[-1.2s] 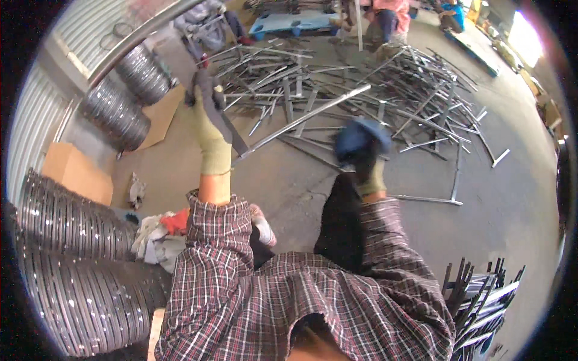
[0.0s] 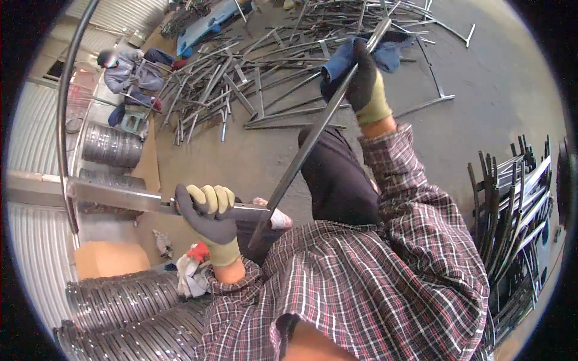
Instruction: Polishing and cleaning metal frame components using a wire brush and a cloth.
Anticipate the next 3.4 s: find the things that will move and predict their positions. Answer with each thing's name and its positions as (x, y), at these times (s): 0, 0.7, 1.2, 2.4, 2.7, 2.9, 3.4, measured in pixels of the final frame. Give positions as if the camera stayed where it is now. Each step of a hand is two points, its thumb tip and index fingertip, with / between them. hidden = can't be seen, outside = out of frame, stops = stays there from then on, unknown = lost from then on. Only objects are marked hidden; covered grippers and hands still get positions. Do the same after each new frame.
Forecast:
H-shaped metal frame: (172, 204) (211, 150) (212, 151) (200, 137) (175, 155) (168, 149) (153, 169)
blue cloth: (363, 56) (270, 162) (297, 165) (278, 152) (299, 91) (272, 152) (264, 132)
left hand: (179, 188)/(200, 207) (207, 144)/(209, 157) (224, 138)/(237, 158) (219, 128)/(234, 149) (182, 142)/(206, 159) (176, 133)/(197, 148) (158, 144)/(183, 153)
right hand: (358, 44)/(346, 57) (288, 148)/(283, 141) (298, 140)/(290, 146) (268, 167)/(262, 150) (291, 100)/(284, 93) (275, 174)/(271, 149) (253, 151)/(259, 131)

